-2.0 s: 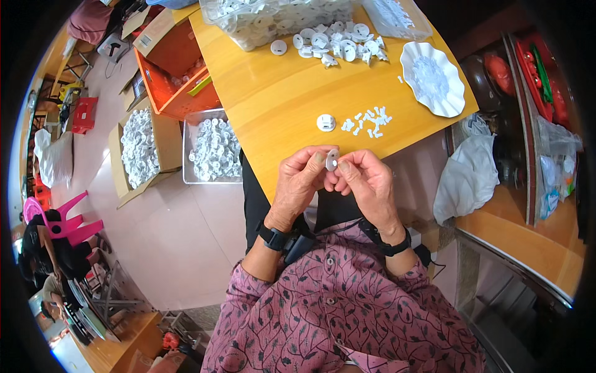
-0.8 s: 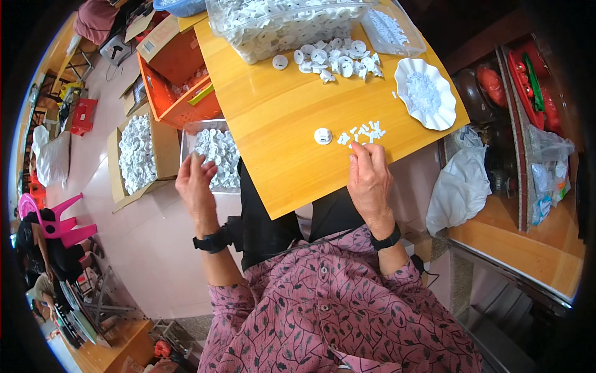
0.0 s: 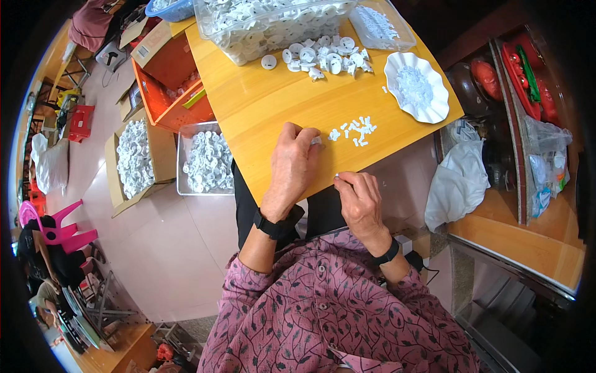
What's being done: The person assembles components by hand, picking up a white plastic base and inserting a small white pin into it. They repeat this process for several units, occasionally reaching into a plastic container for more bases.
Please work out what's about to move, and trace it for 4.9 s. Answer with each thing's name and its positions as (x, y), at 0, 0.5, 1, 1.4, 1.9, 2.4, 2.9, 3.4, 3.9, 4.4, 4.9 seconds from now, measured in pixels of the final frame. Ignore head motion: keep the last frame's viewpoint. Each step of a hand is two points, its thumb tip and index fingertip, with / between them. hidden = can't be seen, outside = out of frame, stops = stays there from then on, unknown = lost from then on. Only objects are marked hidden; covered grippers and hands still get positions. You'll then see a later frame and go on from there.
white round plastic base: (316, 141) (314, 149) (313, 159) stops
small white pin: (337, 175) (332, 169) (326, 161) (322, 162) (323, 163) (323, 163) (326, 163) (324, 163) (324, 163) hidden hidden
left hand: (317, 145)/(315, 134) (308, 150)/(309, 142) (300, 161)/(309, 149) (302, 161)/(313, 152) (302, 159)/(316, 153) (303, 158)/(317, 150) (311, 163)/(318, 148) stops
right hand: (341, 189)/(340, 180) (343, 180)/(346, 177) (332, 165)/(334, 163) (326, 166)/(328, 161) (329, 166)/(333, 161) (328, 167)/(334, 163) (331, 165)/(337, 162) (329, 167)/(333, 164) (330, 166)/(334, 163) (328, 166)/(332, 163) (327, 162)/(327, 163)

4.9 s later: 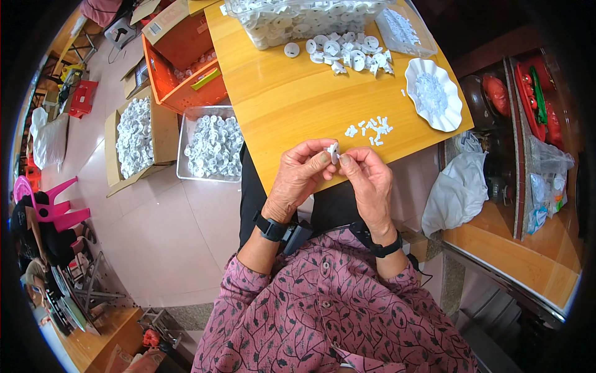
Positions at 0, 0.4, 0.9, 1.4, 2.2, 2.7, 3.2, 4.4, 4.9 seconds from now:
white round plastic base: (292, 49) (292, 49) (292, 49) (292, 49) (292, 49) (292, 49) (298, 63) (324, 145) (328, 151)
small white pin: hidden hidden hidden hidden hidden hidden (361, 148) hidden (342, 156)
left hand: (325, 156)/(333, 142) (325, 156)/(333, 143) (323, 155)/(332, 142) (318, 153)/(328, 141) (187, 134)/(189, 131) (284, 54)/(273, 44) (295, 62)/(287, 59) (309, 145)/(319, 129) (316, 152)/(325, 136)
right hand: (345, 157)/(344, 159) (345, 157)/(341, 159) (342, 154)/(337, 159) (338, 154)/(334, 158) (341, 162)/(340, 165) (366, 160)/(368, 156) (369, 163)/(368, 150) (360, 178)/(361, 174) (345, 160)/(347, 156)

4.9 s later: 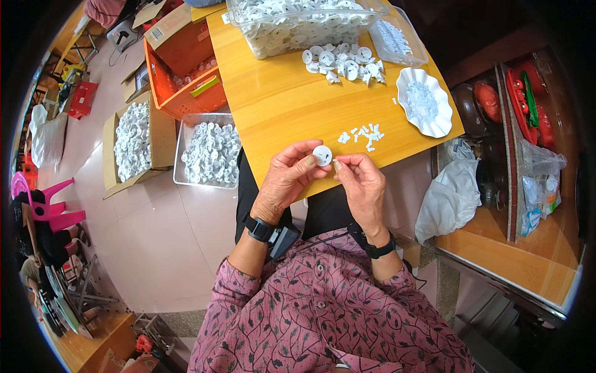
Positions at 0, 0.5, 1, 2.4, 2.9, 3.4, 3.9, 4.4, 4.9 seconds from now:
left hand: (310, 157)/(318, 142) (313, 160)/(320, 146) (311, 159)/(319, 144) (322, 167)/(324, 146) stops

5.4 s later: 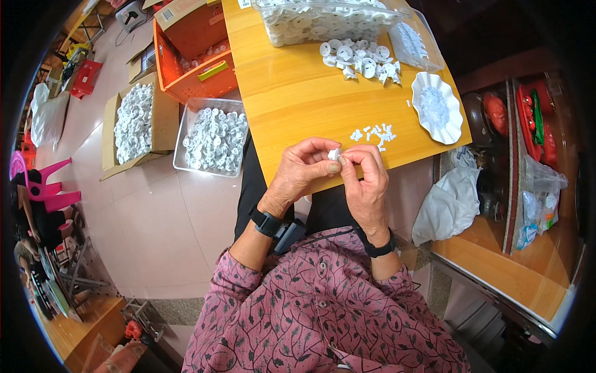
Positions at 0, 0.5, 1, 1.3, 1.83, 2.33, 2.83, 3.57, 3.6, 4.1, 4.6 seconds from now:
white round plastic base: (334, 155) (336, 156) (255, 134) (190, 142) hidden hidden hidden hidden hidden hidden hidden
white round plastic base: hidden hidden hidden hidden hidden hidden (339, 132) (337, 133) (337, 133) (336, 137) (339, 151)
small white pin: hidden hidden hidden hidden (349, 146) (345, 149) (350, 144) (345, 171) (345, 171) (351, 169) (358, 168)
left hand: (335, 165)/(336, 145) (335, 165)/(338, 148) (251, 139)/(249, 125) (194, 143)/(191, 141) (326, 85)/(319, 76) (349, 84)/(344, 75) (339, 140)/(348, 126) (316, 147)/(312, 139) (318, 146)/(313, 139) (339, 141)/(333, 132) (337, 149)/(331, 147)
right hand: (345, 158)/(349, 157) (345, 158)/(348, 157) (346, 164)/(351, 163) (365, 156)/(367, 144) (353, 162)/(353, 154) (353, 168)/(354, 162) (350, 164)/(350, 153) (349, 181)/(353, 167) (347, 182)/(351, 167) (351, 186)/(349, 178) (360, 171)/(356, 166)

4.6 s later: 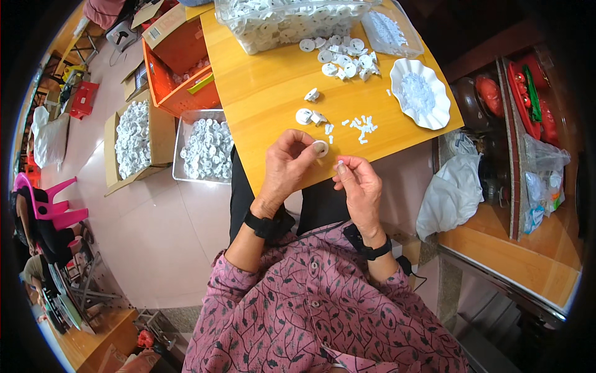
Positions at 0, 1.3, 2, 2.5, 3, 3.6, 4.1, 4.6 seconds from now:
left hand: (317, 146)/(313, 145) (317, 156)/(323, 138) (318, 153)/(326, 147) stops
right hand: (343, 166)/(339, 161) (341, 163)/(337, 154) (342, 159)/(339, 150) (343, 157)/(340, 148) (340, 159)/(341, 149) (340, 165)/(334, 152) stops

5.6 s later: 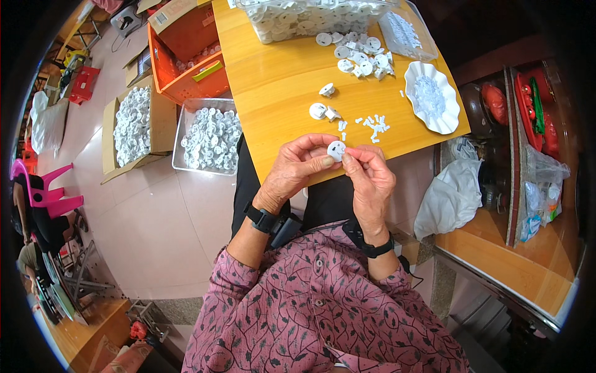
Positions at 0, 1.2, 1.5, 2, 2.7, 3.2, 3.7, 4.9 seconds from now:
white round plastic base: (336, 150) (334, 149) (334, 147) (334, 148) (334, 149) (304, 153) hidden hidden
white round plastic base: (318, 111) (318, 111) (318, 111) (318, 111) (318, 111) (318, 111) (318, 111) (315, 128)
left hand: (331, 160)/(335, 140) (332, 159)/(333, 140) (331, 158)/(333, 139) (332, 159)/(333, 141) (330, 158)/(333, 142) (302, 163)/(302, 146) (199, 139)/(198, 136) (314, 131)/(313, 124)
right hand: (345, 158)/(347, 154) (343, 156)/(344, 151) (344, 156)/(346, 152) (343, 156)/(347, 153) (343, 152)/(343, 152) (313, 156)/(315, 155) (355, 149)/(355, 141) (352, 167)/(368, 162)

